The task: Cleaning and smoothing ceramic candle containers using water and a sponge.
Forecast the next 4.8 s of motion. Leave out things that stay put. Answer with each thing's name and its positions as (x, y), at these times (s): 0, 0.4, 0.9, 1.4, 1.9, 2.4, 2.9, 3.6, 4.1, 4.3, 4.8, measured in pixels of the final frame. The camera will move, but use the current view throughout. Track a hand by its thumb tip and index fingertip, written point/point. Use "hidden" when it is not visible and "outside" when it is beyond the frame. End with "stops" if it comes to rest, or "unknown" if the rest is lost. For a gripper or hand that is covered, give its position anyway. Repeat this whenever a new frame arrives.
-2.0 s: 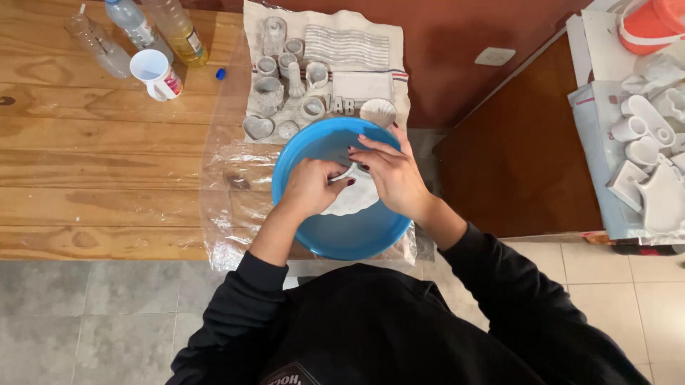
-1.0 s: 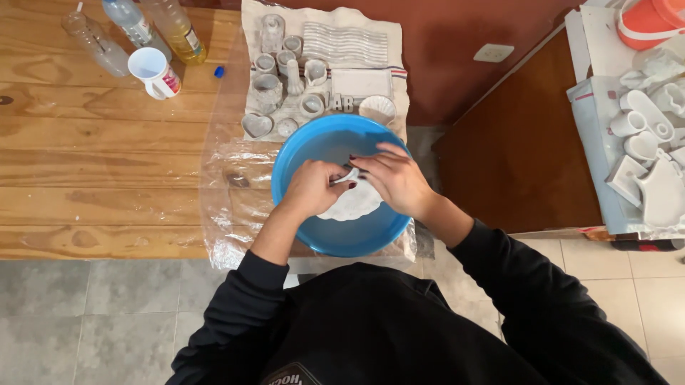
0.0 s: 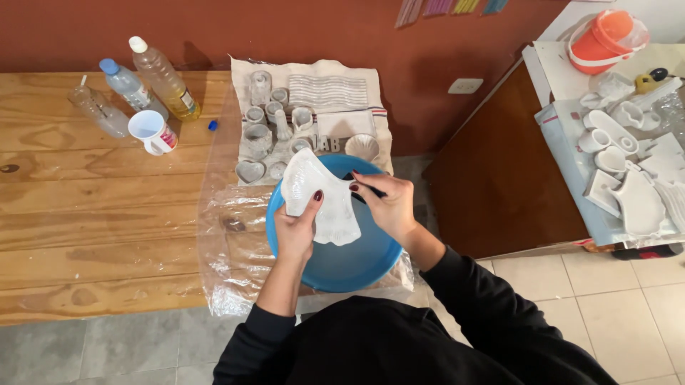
white ginkgo-leaf ceramic dish: (319, 200) (318, 195) (318, 197) (319, 199) (317, 206) (312, 211) (308, 205) stops
black sandpaper with yellow backing: (363, 188) (363, 190) (361, 181) (364, 190) (366, 205) (360, 210) (351, 217) (345, 196) stops
left hand: (319, 197)/(315, 186) (319, 195)/(316, 187) (319, 196)/(315, 186) (318, 196)/(312, 186) (315, 203)/(314, 188) (311, 207)/(309, 191) (310, 206)/(308, 196) (311, 210)/(304, 201) (304, 211)/(301, 203) stops
right hand: (354, 186)/(355, 174) (353, 182)/(354, 168) (353, 182)/(355, 169) (379, 174)/(369, 176) (358, 204)/(344, 191) (353, 209)/(350, 197) (359, 197)/(360, 191) (345, 195)/(342, 180) (346, 194)/(343, 180) stops

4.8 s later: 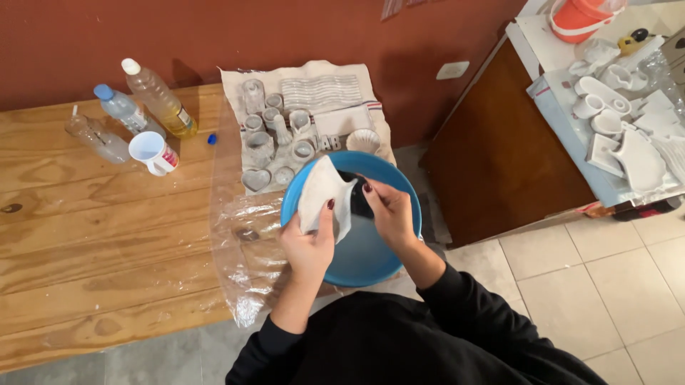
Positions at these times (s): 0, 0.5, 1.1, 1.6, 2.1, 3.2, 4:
black sandpaper with yellow backing: (359, 195) (358, 193) (361, 195) (362, 196) (361, 191) (361, 191) (348, 173)

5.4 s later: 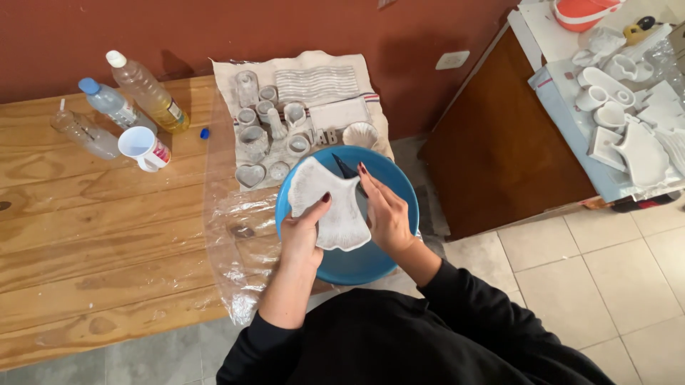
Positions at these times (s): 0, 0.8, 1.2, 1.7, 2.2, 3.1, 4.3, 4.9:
white ginkgo-leaf ceramic dish: (329, 205) (327, 200) (346, 195) (332, 206) (341, 213) (353, 227) (351, 219) (347, 212)
black sandpaper with yellow backing: (349, 172) (368, 198) (382, 192) (369, 191) (358, 184) (380, 191) (372, 203) (377, 195)
left hand: (328, 199)/(317, 184) (323, 199)/(308, 178) (327, 232)/(323, 177) (327, 218)/(329, 197) (340, 221)/(342, 200) (357, 236)/(353, 217) (337, 239)/(348, 210) (345, 228)/(353, 207)
right hand: (375, 196)/(364, 168) (364, 188)/(360, 175) (376, 174)/(371, 172) (382, 175)/(379, 164) (372, 189)/(360, 171) (397, 194)/(395, 184) (376, 194)/(366, 183) (382, 190)/(373, 176)

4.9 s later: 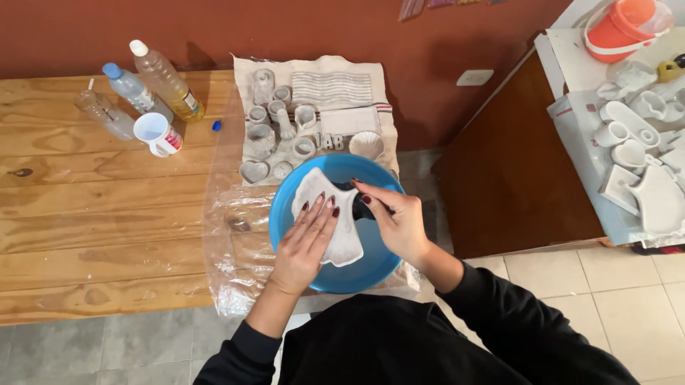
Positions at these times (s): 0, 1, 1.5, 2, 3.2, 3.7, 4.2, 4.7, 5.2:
white ginkgo-leaf ceramic dish: (327, 216) (327, 214) (336, 216) (341, 211) (361, 219) (349, 247) (342, 246) (347, 245) (349, 244)
black sandpaper with yellow backing: (361, 202) (378, 192) (385, 201) (388, 204) (384, 209) (380, 231) (342, 233) (344, 231) (356, 230)
left hand: (324, 231)/(334, 211) (318, 237)/(329, 206) (344, 226)/(350, 206) (355, 247)/(352, 200) (357, 208)/(361, 202) (344, 235)/(340, 232) (347, 248)/(342, 244) (346, 246)/(343, 246) (340, 248)/(341, 249)
right hand: (367, 198)/(358, 182) (393, 188)/(388, 169) (396, 197)/(392, 186) (395, 201)/(391, 190) (395, 206)/(392, 196) (387, 214)/(390, 209) (345, 242)/(339, 233) (351, 239)/(342, 231) (355, 240)/(345, 230)

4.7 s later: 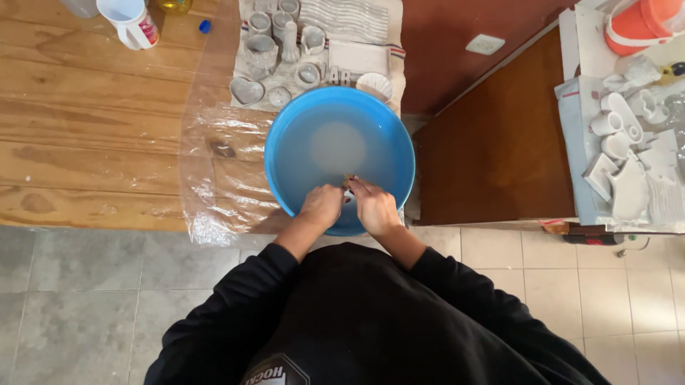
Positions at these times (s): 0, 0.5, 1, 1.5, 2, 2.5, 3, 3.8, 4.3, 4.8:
white ginkgo-leaf ceramic dish: (346, 198) (347, 198) (346, 196) (346, 197) (346, 197) (346, 198) (348, 194) (345, 184) (335, 196) (354, 156)
black sandpaper with yellow backing: (352, 182) (364, 183) (363, 184) (365, 184) (366, 185) (366, 184) (368, 184) (386, 178) (389, 178) (405, 174)
left hand: (345, 199)/(340, 199) (338, 200)/(337, 202) (343, 198)/(338, 201) (341, 199)/(338, 201) (343, 199)/(339, 198) (340, 199)/(337, 199) (343, 196)/(339, 196) (347, 175)/(341, 176) (331, 214)/(319, 201) (339, 170)/(339, 155)
right hand: (358, 191)/(350, 181) (361, 193)/(353, 181) (361, 195)/(353, 182) (362, 199)/(353, 184) (363, 201)/(354, 186) (364, 201)/(354, 186) (373, 194)/(366, 183) (397, 185)/(394, 172) (400, 181)/(398, 171) (417, 175)/(416, 167)

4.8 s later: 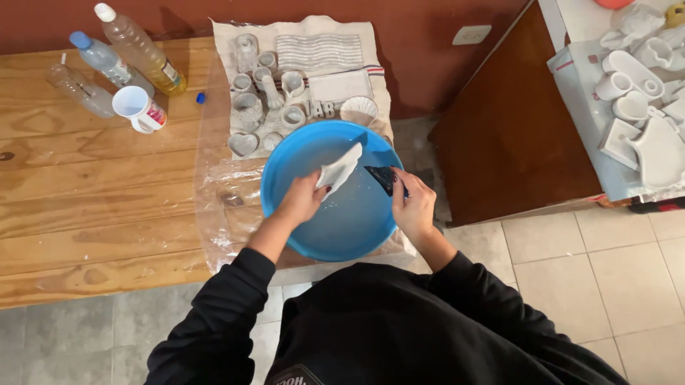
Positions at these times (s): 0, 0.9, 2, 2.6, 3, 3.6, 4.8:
white ginkgo-leaf ceramic dish: (339, 171) (333, 158) (263, 102) (252, 111) (256, 115) (258, 122) (259, 122)
black sandpaper with yellow backing: (384, 179) (384, 181) (288, 168) (273, 165) (271, 166) (269, 169) (394, 159)
small heart-shaped ceramic container: (243, 143) (243, 143) (243, 143) hidden hidden (249, 153) (257, 146)
left hand: (327, 187)/(325, 173) (319, 177)/(317, 169) (244, 119)/(246, 114) (238, 124)/(242, 121) (246, 129)/(245, 123) (244, 132)/(244, 126) (332, 203)/(346, 185)
right hand: (396, 177)/(393, 169) (397, 177)/(396, 170) (266, 137)/(269, 139) (241, 167)/(241, 166) (241, 175)/(242, 178) (237, 171)/(237, 170) (406, 149)/(401, 138)

